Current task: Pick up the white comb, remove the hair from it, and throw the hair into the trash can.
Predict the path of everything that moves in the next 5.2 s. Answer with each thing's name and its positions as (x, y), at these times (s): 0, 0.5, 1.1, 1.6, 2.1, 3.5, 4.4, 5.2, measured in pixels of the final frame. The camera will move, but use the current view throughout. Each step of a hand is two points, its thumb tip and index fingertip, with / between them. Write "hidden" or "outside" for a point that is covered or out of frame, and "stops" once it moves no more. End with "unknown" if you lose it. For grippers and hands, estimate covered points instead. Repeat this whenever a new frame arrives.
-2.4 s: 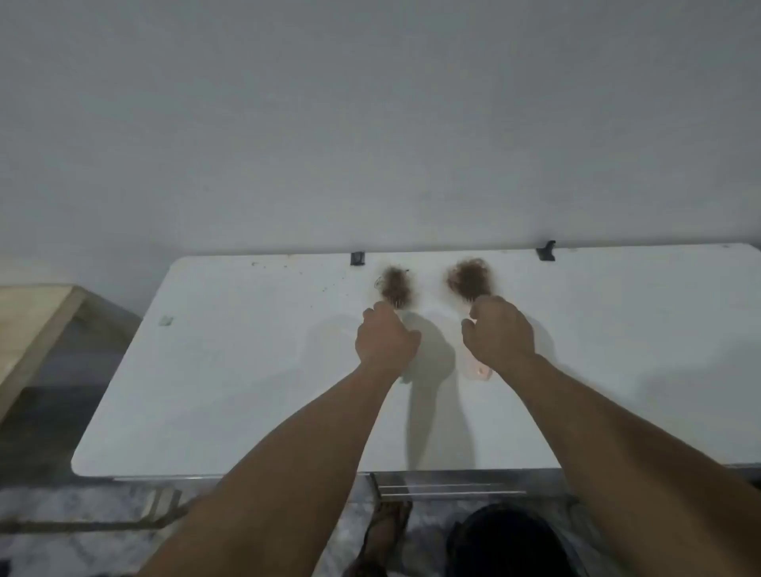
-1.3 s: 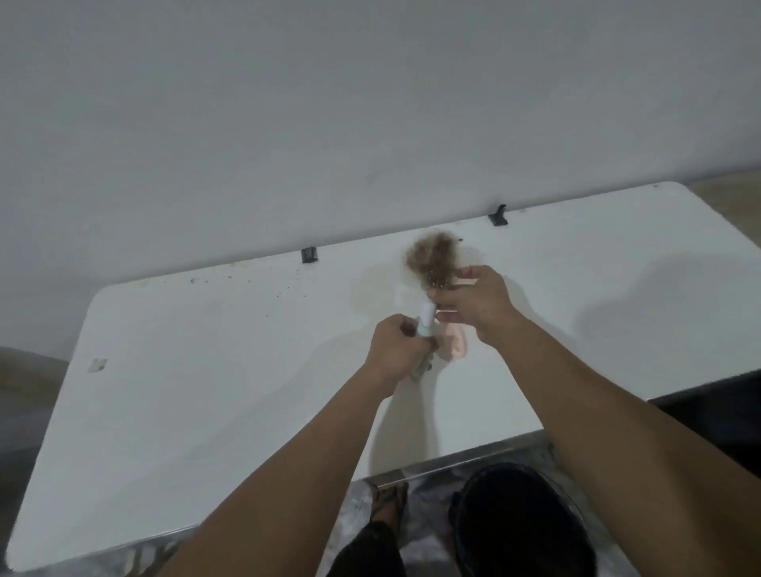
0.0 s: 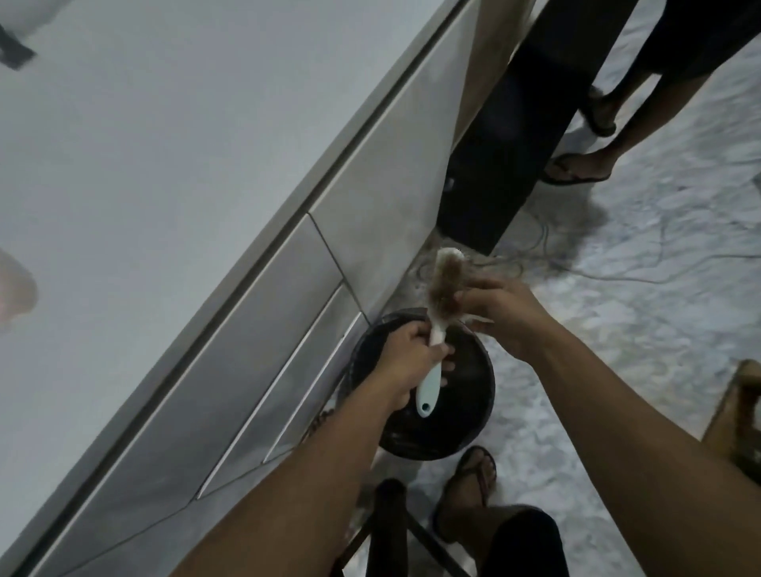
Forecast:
white comb: (438, 330) (416, 367) (398, 382) (402, 379) (398, 374) (392, 372) (391, 370) (387, 364)
clump of brown hair: (447, 289) (428, 339) (420, 375) (420, 379) (412, 378) (409, 376) stops
left hand: (448, 346)/(446, 335) (422, 388)/(422, 366) (412, 385)/(408, 385) (416, 375)/(404, 394) (410, 371)/(397, 387) (403, 369)/(386, 384) (403, 369)/(387, 383) (399, 362)/(384, 376)
right hand: (456, 300)/(448, 286) (436, 341)/(443, 334) (429, 359)/(427, 342) (426, 371)/(424, 364) (426, 371)/(428, 350) (433, 360)/(428, 357) (435, 360)/(430, 356) (442, 360)/(439, 355)

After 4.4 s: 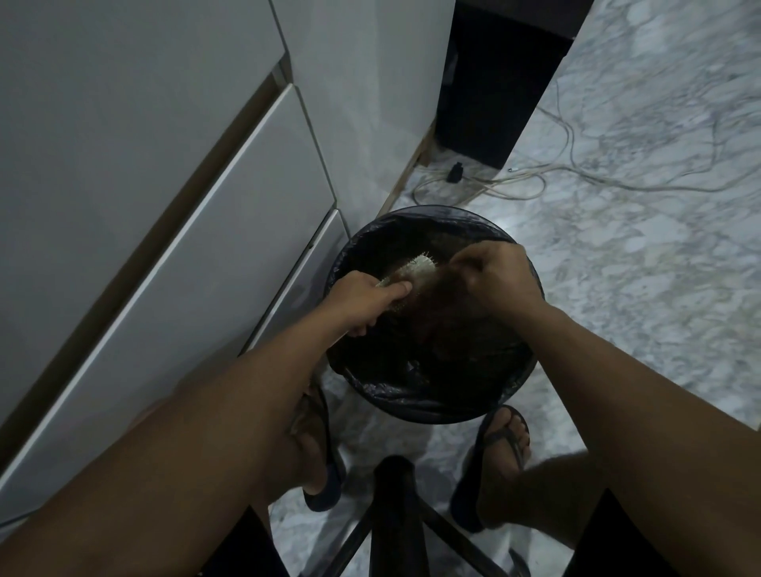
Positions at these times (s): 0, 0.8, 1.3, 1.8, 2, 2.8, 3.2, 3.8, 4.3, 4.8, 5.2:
white comb: (391, 287) (383, 280) (391, 282) (397, 275) (396, 272) (392, 276) (378, 266) (381, 269) (394, 278) (390, 272) (391, 271)
clump of brown hair: (428, 285) (424, 278) (421, 274) (420, 280) (420, 276) (418, 272) (404, 263) (409, 266) (421, 276) (428, 266) (424, 270)
left hand: (410, 283)/(385, 308) (402, 273)/(380, 299) (410, 256)/(402, 297) (414, 256)/(398, 290) (417, 257)/(398, 290) (411, 266)/(393, 297) (396, 261)/(378, 286) (395, 264)/(383, 283) (414, 283)/(394, 287) (409, 273)/(386, 283) (413, 273)/(388, 282)
right hand: (461, 266)/(452, 262) (472, 266)/(466, 259) (433, 273)/(448, 282) (429, 294)/(431, 306) (428, 290)/(429, 310) (430, 286)/(430, 264) (465, 266)/(464, 264) (451, 269)/(455, 271) (421, 280)/(418, 254) (461, 249)/(456, 251) (434, 268)/(430, 253)

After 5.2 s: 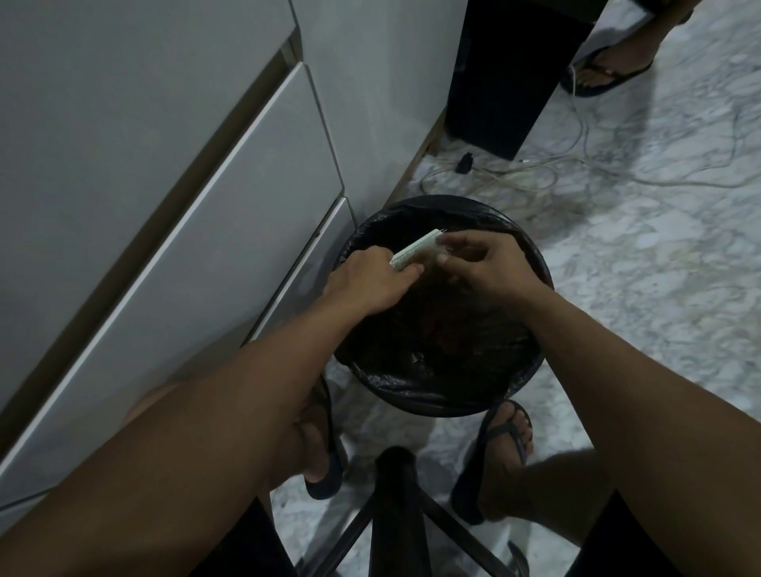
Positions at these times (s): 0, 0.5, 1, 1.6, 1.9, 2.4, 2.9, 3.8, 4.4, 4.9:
white comb: (396, 262) (372, 244) (395, 250) (392, 246) (405, 261) (395, 257) (389, 254) (394, 251) (397, 247) (413, 244)
left hand: (419, 264)/(393, 273) (396, 237)/(368, 256) (417, 247)/(391, 258) (412, 245)/(388, 251) (424, 265)/(407, 259) (412, 253)/(405, 261) (397, 251)/(396, 256) (401, 249)/(400, 254) (399, 256)/(404, 250) (409, 243)/(425, 238)
right hand: (440, 259)/(437, 244) (461, 259)/(457, 274) (448, 280)/(448, 249) (442, 259)/(446, 264) (432, 262)/(432, 235) (452, 241)/(451, 237) (439, 257)/(441, 256) (441, 265)/(440, 257) (443, 277)/(433, 270) (425, 238)/(458, 216)

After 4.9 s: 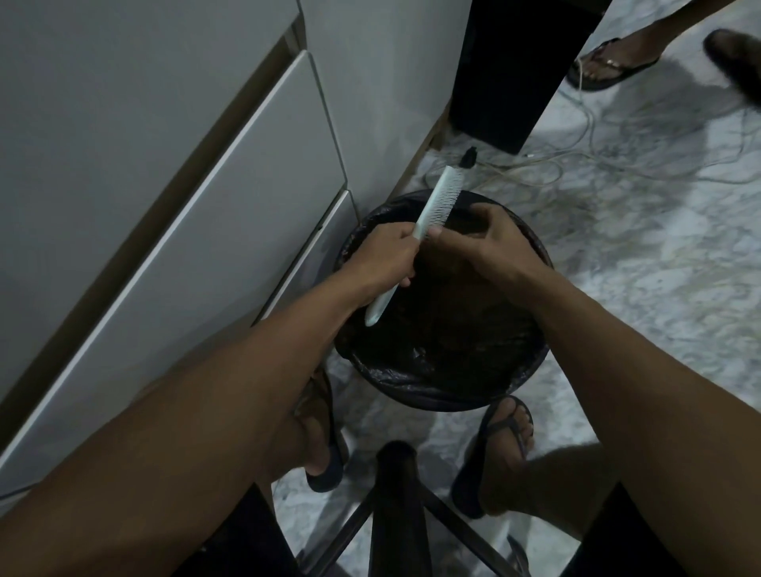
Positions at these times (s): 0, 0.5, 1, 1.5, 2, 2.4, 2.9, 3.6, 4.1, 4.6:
white comb: (417, 238) (395, 229) (394, 240) (409, 259) (417, 253) (418, 246) (428, 254) (427, 274) (424, 283) (429, 241)
clump of brown hair: (438, 250) (444, 267) hidden hidden hidden hidden hidden hidden hidden hidden
left hand: (414, 238)/(430, 233) (396, 229)/(406, 237) (399, 223)/(402, 232) (411, 244)/(420, 256) (415, 246)/(425, 244) (419, 249)/(421, 234) (430, 266)/(436, 256) (430, 281)/(430, 266) (421, 269)/(435, 283) (426, 221)/(437, 220)
right hand: (430, 232)/(463, 210) (449, 254)/(439, 265) (451, 307)/(456, 293) (431, 239)/(450, 198) (467, 209)/(462, 226) (472, 230)/(461, 240) (484, 230)/(470, 247) (459, 229)/(475, 232) (466, 219)/(458, 223) (456, 238)/(466, 246)

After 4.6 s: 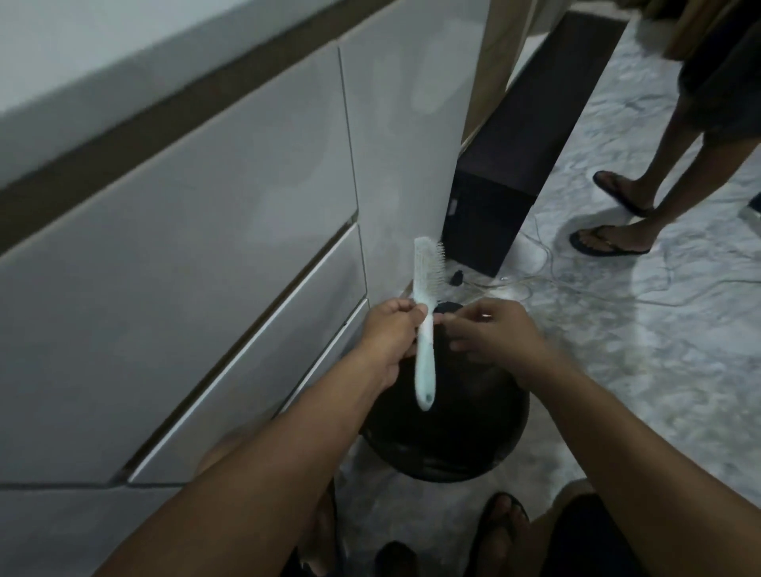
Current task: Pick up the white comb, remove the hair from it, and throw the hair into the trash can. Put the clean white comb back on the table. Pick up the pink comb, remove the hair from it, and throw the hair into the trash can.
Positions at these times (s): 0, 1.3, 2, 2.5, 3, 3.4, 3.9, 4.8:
white comb: (426, 319) hidden outside outside outside outside outside hidden
pink comb: hidden outside outside outside outside outside (456, 211) (376, 352)
clump of brown hair: hidden hidden outside outside outside hidden (434, 75) (410, 320)
left hand: (424, 308)/(431, 307) outside outside outside outside outside (435, 150)/(447, 145) (408, 325)/(404, 326)

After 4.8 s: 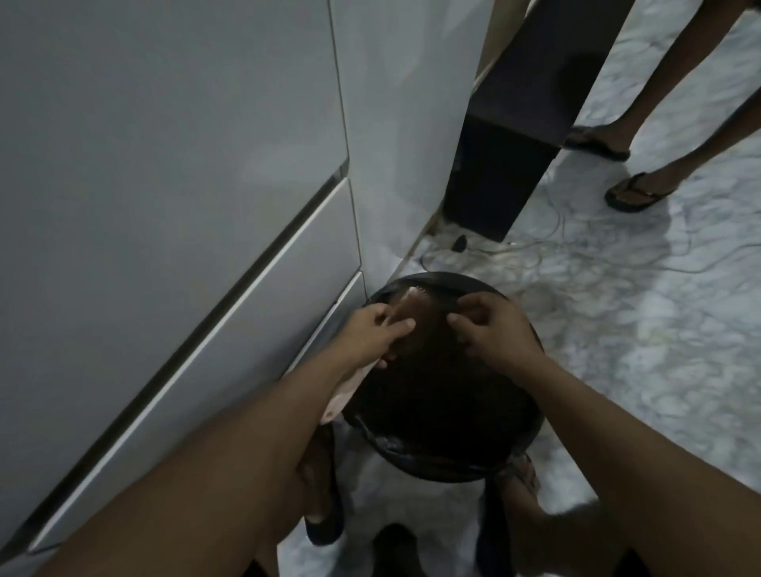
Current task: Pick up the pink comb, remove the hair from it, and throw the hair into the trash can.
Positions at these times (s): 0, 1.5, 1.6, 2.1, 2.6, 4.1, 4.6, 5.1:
pink comb: (375, 350) (404, 333) (402, 332) (399, 330) (381, 324) (393, 329) (389, 324) (388, 311)
clump of brown hair: (416, 315) (436, 318) (435, 316) (420, 307) (404, 287) (414, 279) (410, 280) (402, 268)
left hand: (413, 320)/(408, 320) (444, 341)/(427, 333) (435, 335)/(422, 331) (425, 327)/(415, 326) (413, 288)/(405, 297) (423, 300)/(420, 296) (420, 289)/(417, 291) (416, 280)/(413, 283)
right hand: (448, 315)/(455, 305) (452, 321)/(448, 317) (460, 316)/(457, 312) (491, 320)/(493, 315) (484, 388)/(483, 391) (483, 327)/(475, 298) (444, 310)/(446, 308) (447, 304)/(453, 279)

